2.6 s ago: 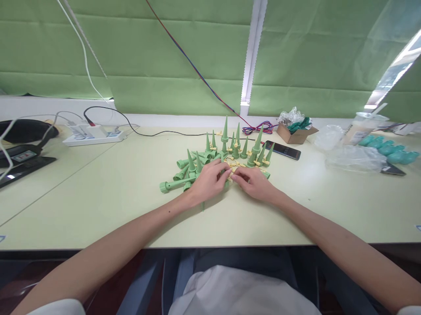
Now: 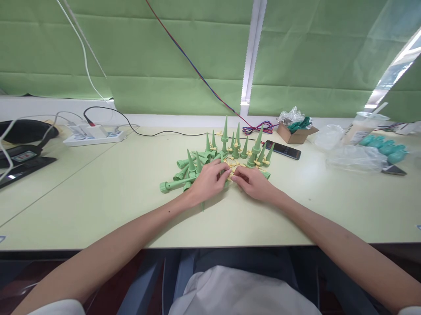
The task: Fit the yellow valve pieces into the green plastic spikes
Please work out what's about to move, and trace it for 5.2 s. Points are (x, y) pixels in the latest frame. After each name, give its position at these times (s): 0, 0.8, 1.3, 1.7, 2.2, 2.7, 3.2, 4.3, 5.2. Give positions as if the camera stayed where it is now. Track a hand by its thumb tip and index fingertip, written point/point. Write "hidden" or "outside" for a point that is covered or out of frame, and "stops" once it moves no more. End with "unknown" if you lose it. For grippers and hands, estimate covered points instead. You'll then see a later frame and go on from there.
right hand: (232, 176)/(240, 183) (232, 178)/(232, 178) (233, 177)/(237, 182) (233, 175)/(240, 184) (232, 179)/(234, 179) (232, 177)/(236, 182) stops

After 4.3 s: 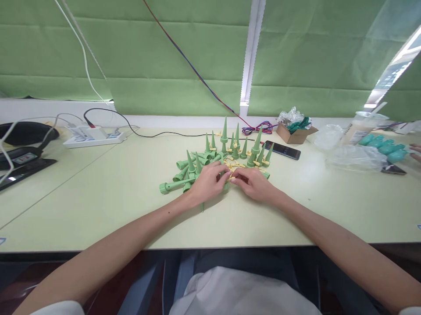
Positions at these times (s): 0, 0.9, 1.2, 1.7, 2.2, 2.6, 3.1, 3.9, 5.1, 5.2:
yellow valve piece: (231, 177) (231, 177) (231, 177) (230, 178) (230, 178) (231, 177) (230, 175) (231, 182) (232, 189) (232, 189)
left hand: (230, 172)/(229, 179) (229, 173)/(230, 180) (229, 173)/(231, 179) (230, 173)/(230, 179) (228, 173)/(230, 179) (228, 172)/(231, 178) (228, 167)/(232, 171) (229, 169)/(234, 168) (231, 175)/(239, 174) (231, 175)/(239, 175)
right hand: (232, 179)/(235, 184) (232, 178)/(236, 185) (232, 179)/(236, 185) (232, 179)/(235, 185) (232, 178)/(236, 186) (232, 177)/(237, 186) (232, 175)/(242, 184) (226, 188)/(242, 190) (232, 192)/(237, 191) (232, 192)/(238, 191)

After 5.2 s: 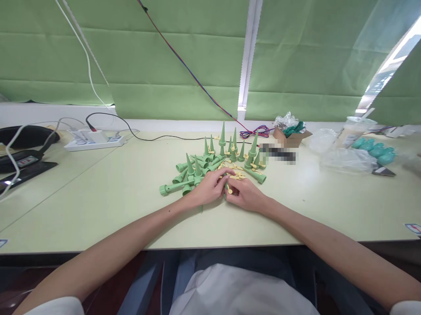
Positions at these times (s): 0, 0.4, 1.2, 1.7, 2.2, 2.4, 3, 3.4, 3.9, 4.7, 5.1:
green plastic spike: (228, 186) (227, 186) (226, 182) (225, 184) (231, 187) (231, 189) (229, 192) (240, 172) (248, 169) (240, 155) (241, 155)
yellow valve piece: (230, 191) (230, 190) (230, 186) (228, 178) hidden hidden hidden hidden hidden hidden hidden
left hand: (229, 177)/(237, 177) (229, 177)/(237, 176) (229, 172)/(233, 171) (226, 169)/(230, 165) (227, 172)/(235, 172) (227, 174)/(236, 170) (231, 179)/(240, 171) (228, 176)/(229, 168) (231, 185)/(233, 188) (247, 183)/(240, 174) (248, 179)/(238, 172)
right hand: (230, 193)/(235, 192) (230, 193)/(236, 192) (227, 187)/(237, 190) (227, 180)/(238, 189) (228, 179)/(232, 185) (228, 180)/(232, 186) (230, 186)/(235, 187) (239, 172)/(246, 177) (246, 159)/(256, 164) (247, 151)/(248, 156) (246, 152)/(245, 155)

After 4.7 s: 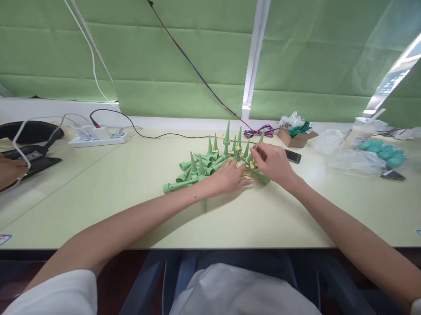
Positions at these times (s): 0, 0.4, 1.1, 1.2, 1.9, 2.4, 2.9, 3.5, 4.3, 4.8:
green plastic spike: (219, 164) (219, 164) (219, 164) (219, 164) (219, 164) (219, 164) (219, 164) (219, 164) (218, 164) (230, 164)
left hand: (252, 183)/(244, 173) (252, 179)/(241, 172) (252, 180)/(243, 172) (252, 180)/(245, 173) (248, 188)/(241, 181) (243, 189)/(239, 191) (250, 201)/(242, 207) (250, 201)/(241, 209) (248, 194)/(243, 200) (227, 161)/(223, 162)
right hand: (252, 150)/(253, 156) (251, 151)/(250, 154) (244, 151)/(242, 155) (243, 151)/(242, 156) (242, 149)/(242, 155) (242, 149)/(240, 152) (234, 155)/(230, 156) (221, 166)/(212, 163) (217, 168)/(216, 163) (233, 169)/(229, 161)

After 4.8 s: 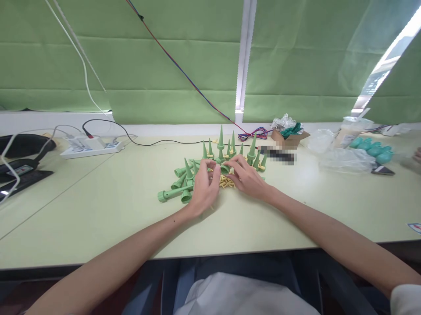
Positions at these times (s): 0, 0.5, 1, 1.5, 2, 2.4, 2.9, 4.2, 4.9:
green plastic spike: (222, 170) (226, 167) (224, 167) (226, 170) (230, 179) (228, 172) (223, 168) (221, 174) (220, 175)
left hand: (221, 166)/(218, 167) (228, 171)/(228, 168) (230, 175)/(227, 161) (230, 177)/(229, 169) (235, 185)/(236, 181) (234, 178)/(231, 178) (229, 168)/(222, 175) stops
right hand: (228, 173)/(224, 166) (235, 180)/(225, 175) (233, 179)/(227, 168) (241, 174)/(235, 174) (242, 176)/(235, 179) (239, 176)/(235, 176) (239, 176)/(235, 175) (234, 168)/(231, 170) (233, 170)/(230, 171)

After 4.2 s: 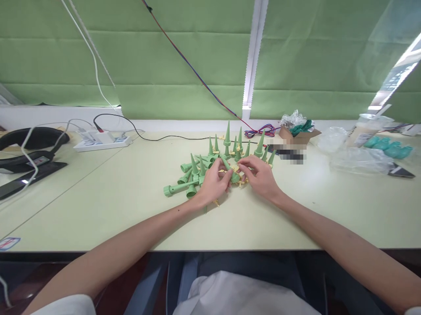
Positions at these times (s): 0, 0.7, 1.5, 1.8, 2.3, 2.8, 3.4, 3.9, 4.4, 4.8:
right hand: (241, 165)/(238, 167) (240, 167)/(236, 167) (240, 167)/(237, 168) (240, 167)/(237, 168) (239, 167)/(237, 170) (239, 168)/(239, 172) (238, 168)/(242, 174) (238, 166)/(244, 176) (234, 175)/(234, 174) (235, 173)/(240, 182)

